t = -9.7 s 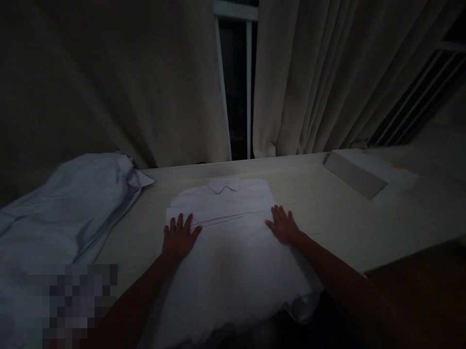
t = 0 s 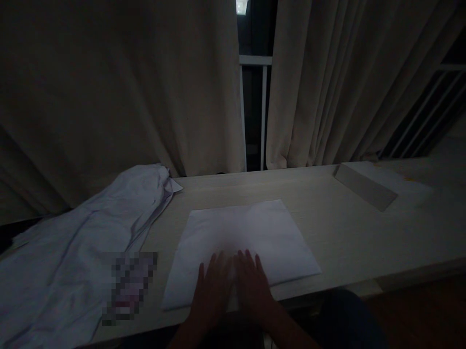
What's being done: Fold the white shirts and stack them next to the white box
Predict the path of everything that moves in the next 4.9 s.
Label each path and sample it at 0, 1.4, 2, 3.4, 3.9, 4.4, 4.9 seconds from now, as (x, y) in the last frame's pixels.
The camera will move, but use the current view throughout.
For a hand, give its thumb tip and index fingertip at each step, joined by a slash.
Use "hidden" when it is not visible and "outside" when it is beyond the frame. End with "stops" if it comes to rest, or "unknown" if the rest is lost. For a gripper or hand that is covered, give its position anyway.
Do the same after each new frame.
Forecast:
left hand: (229, 281)/(231, 260) (190, 246)/(185, 250) (185, 245)/(184, 251) (197, 305)/(174, 285) (198, 304)/(176, 284) (225, 306)/(224, 278) (261, 306)/(260, 273)
right hand: (238, 277)/(237, 257) (306, 260)/(312, 247) (305, 259)/(312, 246) (176, 251)/(181, 237) (174, 232)/(182, 219) (227, 299)/(224, 274) (233, 273)/(238, 253)

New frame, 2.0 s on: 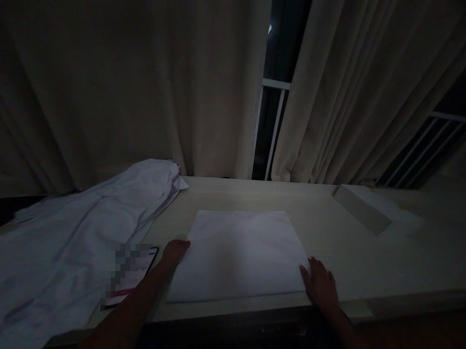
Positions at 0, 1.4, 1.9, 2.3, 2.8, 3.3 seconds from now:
left hand: (188, 242)/(187, 248) (196, 303)/(177, 279) (196, 303)/(179, 279) (225, 306)/(228, 278) (259, 311)/(261, 278) (262, 320)/(260, 280)
right hand: (303, 271)/(310, 260) (181, 246)/(185, 233) (181, 228)/(188, 217) (228, 300)/(227, 274) (235, 275)/(240, 256) (232, 222)/(240, 213)

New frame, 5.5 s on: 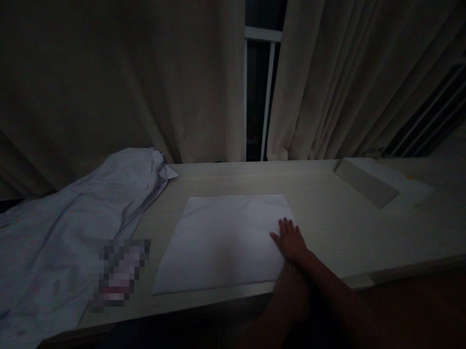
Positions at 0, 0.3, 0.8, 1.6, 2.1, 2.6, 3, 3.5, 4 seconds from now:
white collared shirt: (233, 239) (233, 239) (233, 239) (233, 239) (233, 239) (233, 239) (233, 239) (233, 239) (236, 255)
left hand: (318, 293)/(322, 265) (317, 296)/(320, 268) (313, 296)/(317, 265) (247, 282)/(247, 254) unknown
right hand: (272, 234)/(281, 221) (270, 210)/(279, 202) (265, 201)/(273, 192) (257, 219)/(259, 209) (224, 223)/(225, 211) (227, 252)/(223, 235) (299, 265)/(294, 246) (301, 292)/(294, 263) (324, 292)/(302, 274)

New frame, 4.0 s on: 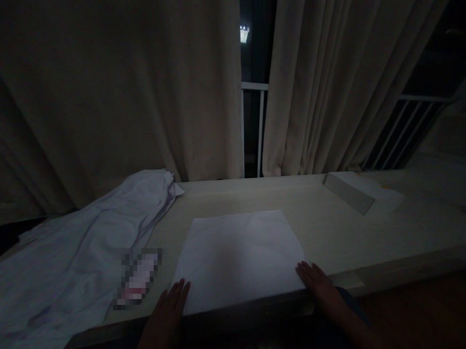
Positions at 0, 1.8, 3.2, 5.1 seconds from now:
white collared shirt: (238, 257) (240, 245) stops
left hand: (173, 318)/(190, 288) (198, 221)/(194, 220) (217, 265)/(216, 252) (196, 246)/(194, 250)
right hand: (315, 285)/(296, 270) (286, 212)/(290, 209) (267, 259)/(263, 244) (271, 248)/(272, 249)

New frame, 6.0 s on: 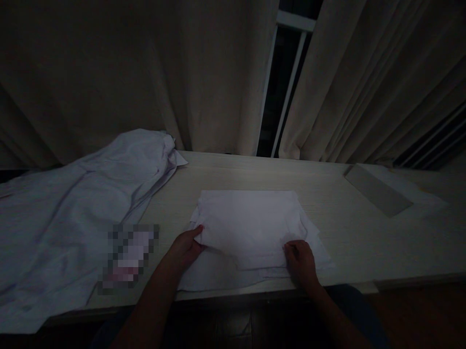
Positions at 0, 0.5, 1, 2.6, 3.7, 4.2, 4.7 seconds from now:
white collared shirt: (249, 238) (250, 238) (245, 236) (243, 234) (239, 237) (241, 237) (238, 239)
left hand: (205, 227)/(207, 224) (197, 233)/(191, 237) (189, 236)/(190, 241) (195, 211)/(197, 216) (199, 215)/(192, 220) (193, 219)/(192, 222) (178, 220)/(183, 220)
right hand: (288, 246)/(288, 247) (286, 249)/(285, 247) (197, 238)/(192, 225) (202, 229)/(201, 219) (193, 203)/(193, 204) (193, 203)/(194, 203) (205, 193)/(200, 192)

